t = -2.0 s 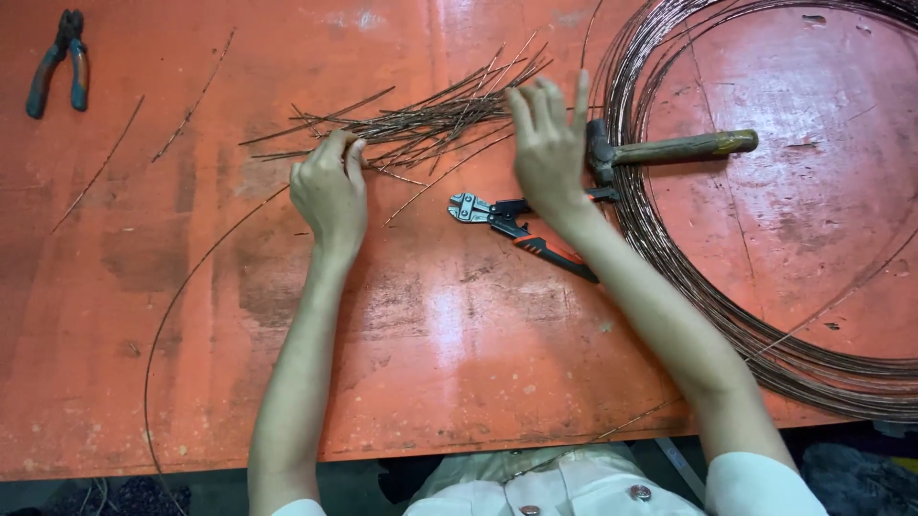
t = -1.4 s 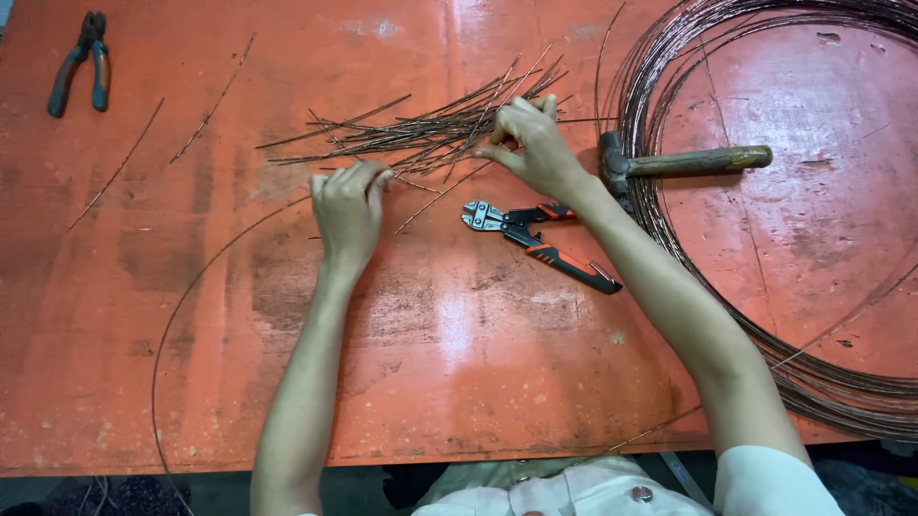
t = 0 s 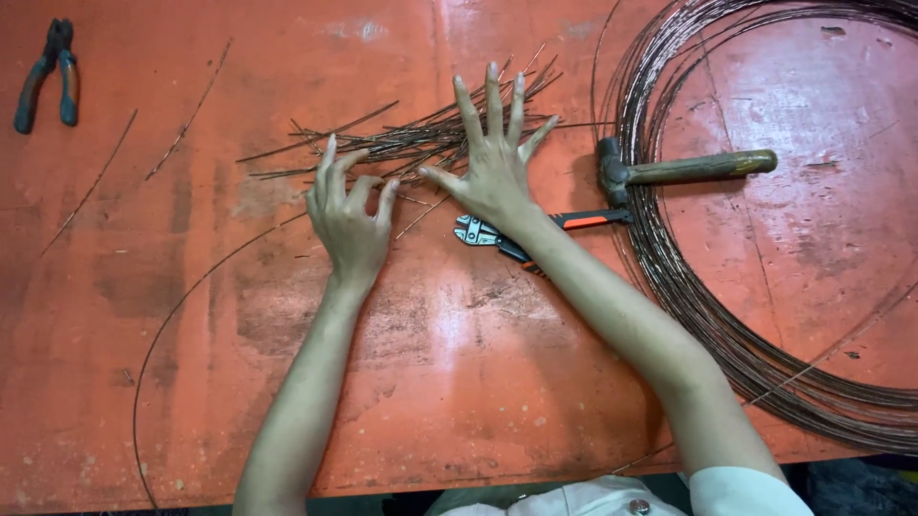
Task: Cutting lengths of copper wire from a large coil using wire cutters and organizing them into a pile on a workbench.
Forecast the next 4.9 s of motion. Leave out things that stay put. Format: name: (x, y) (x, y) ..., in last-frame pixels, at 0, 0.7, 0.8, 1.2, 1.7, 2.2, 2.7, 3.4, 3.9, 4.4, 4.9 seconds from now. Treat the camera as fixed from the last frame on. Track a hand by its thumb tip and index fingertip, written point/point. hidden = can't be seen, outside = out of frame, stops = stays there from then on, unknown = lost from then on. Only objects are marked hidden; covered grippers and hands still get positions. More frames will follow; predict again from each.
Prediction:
long curved copper wire strand: (163, 324) (160, 327) (161, 325) (158, 328) (160, 325) (162, 320) (157, 330) (150, 346) (143, 340) (143, 342) (146, 348)
right hand: (413, 170)/(457, 81) (411, 172)/(457, 82) (412, 171)/(457, 81) (412, 173)/(458, 83) (409, 177)/(455, 83) (405, 178)/(455, 81) (407, 174)/(453, 86) (401, 173)/(449, 84) (471, 254)/(467, 165) (556, 288)/(563, 213) (567, 278)/(563, 215)

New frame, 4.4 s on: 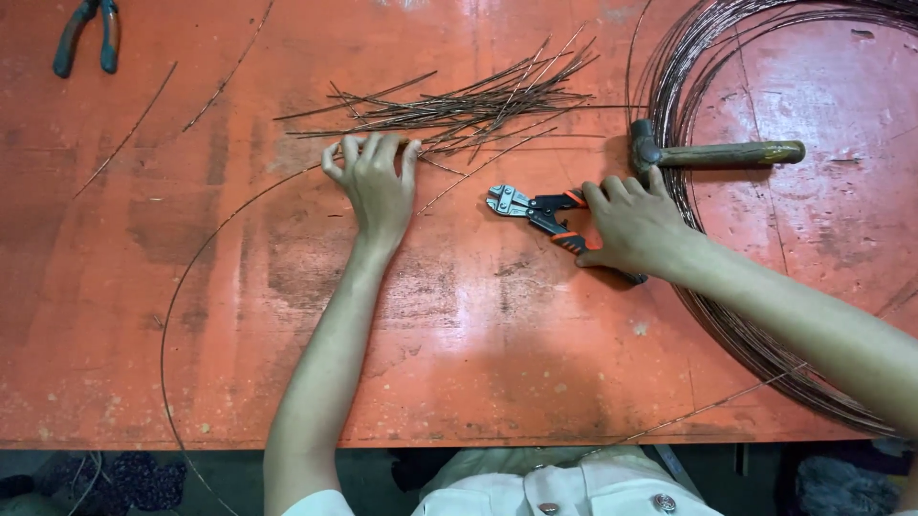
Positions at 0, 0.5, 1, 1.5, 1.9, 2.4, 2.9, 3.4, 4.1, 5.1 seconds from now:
orange and black wire cutters: (561, 219) (567, 223) (509, 195) (503, 168) (501, 171) (504, 168) (506, 167) stops
long curved copper wire strand: (178, 287) (181, 292) (186, 296) (207, 273) (204, 275) (212, 269) (203, 265) (202, 266) (209, 271) (189, 249)
left hand: (422, 143)/(407, 144) (425, 145)/(404, 150) (428, 126)/(408, 131) (438, 109)/(422, 124) (437, 109)/(419, 118) (445, 105)/(424, 114) (442, 109)/(425, 119) (497, 120)/(436, 126) (497, 124)/(439, 122) (415, 110)/(412, 116)
right hand: (577, 268)/(589, 195) (589, 258)/(591, 195) (499, 217)/(510, 233) (489, 191)/(494, 198) (492, 189)/(495, 202) (496, 187)/(497, 197) (494, 194)/(497, 203) (495, 188)/(498, 199) (500, 193)/(509, 195) (481, 182)/(492, 191)

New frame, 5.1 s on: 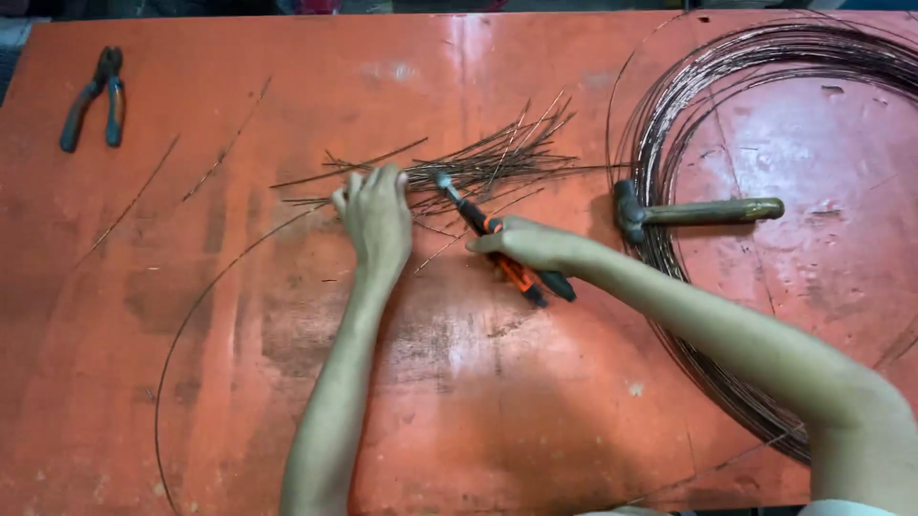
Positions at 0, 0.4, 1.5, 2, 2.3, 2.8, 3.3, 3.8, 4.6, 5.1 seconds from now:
orange and black wire cutters: (498, 238) (529, 265) (518, 273) stops
long curved copper wire strand: (181, 327) (208, 346) (247, 368) (253, 363) (249, 365) (252, 364) (250, 368) (254, 372) stops
left hand: (404, 179)/(401, 184) (465, 195)/(453, 191) (405, 232)/(416, 215) (414, 233)/(428, 207) (410, 241)/(431, 223) (405, 223)/(408, 213) (399, 225)/(402, 217) (404, 229)/(404, 220) (410, 226)/(406, 232) (412, 229)/(407, 233)
right hand: (469, 249)/(480, 256) (499, 279)/(525, 230) (524, 200)/(538, 200) (497, 216)/(498, 200) (477, 219)/(485, 212) (479, 213)/(465, 187) (426, 216)/(469, 139) (426, 211)/(467, 131) (429, 213)/(471, 134) (435, 217)/(474, 142)

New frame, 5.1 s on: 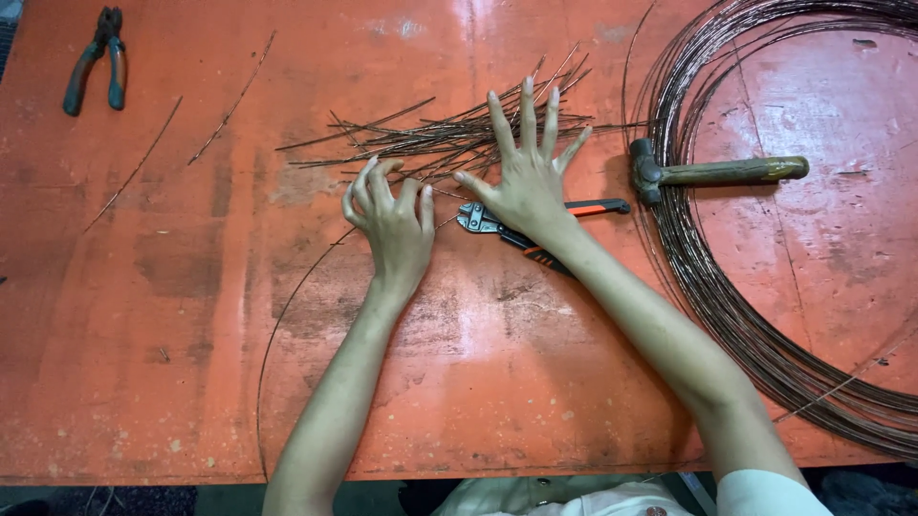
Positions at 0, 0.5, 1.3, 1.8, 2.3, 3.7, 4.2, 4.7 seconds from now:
right hand: (450, 174)/(490, 94) (516, 237)/(543, 152) (441, 173)/(500, 86) (443, 177)/(501, 90) (445, 174)/(499, 90) (447, 178)/(514, 81) (447, 180)/(507, 86) (550, 279)/(567, 197)

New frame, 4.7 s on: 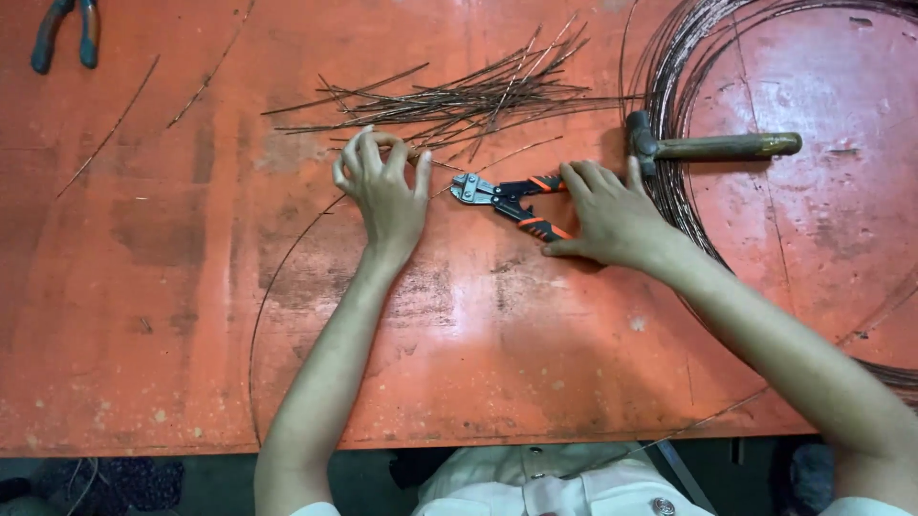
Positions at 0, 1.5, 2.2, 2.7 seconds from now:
orange and black wire cutters: (534, 205) (487, 207) (486, 209) (493, 205)
left hand: (426, 154)/(413, 166) (408, 130)/(402, 142) (411, 131)/(405, 147) (420, 133)/(411, 150)
right hand: (542, 252)/(561, 169) (480, 230)/(483, 239) (481, 235)/(486, 236) (484, 229)/(490, 234)

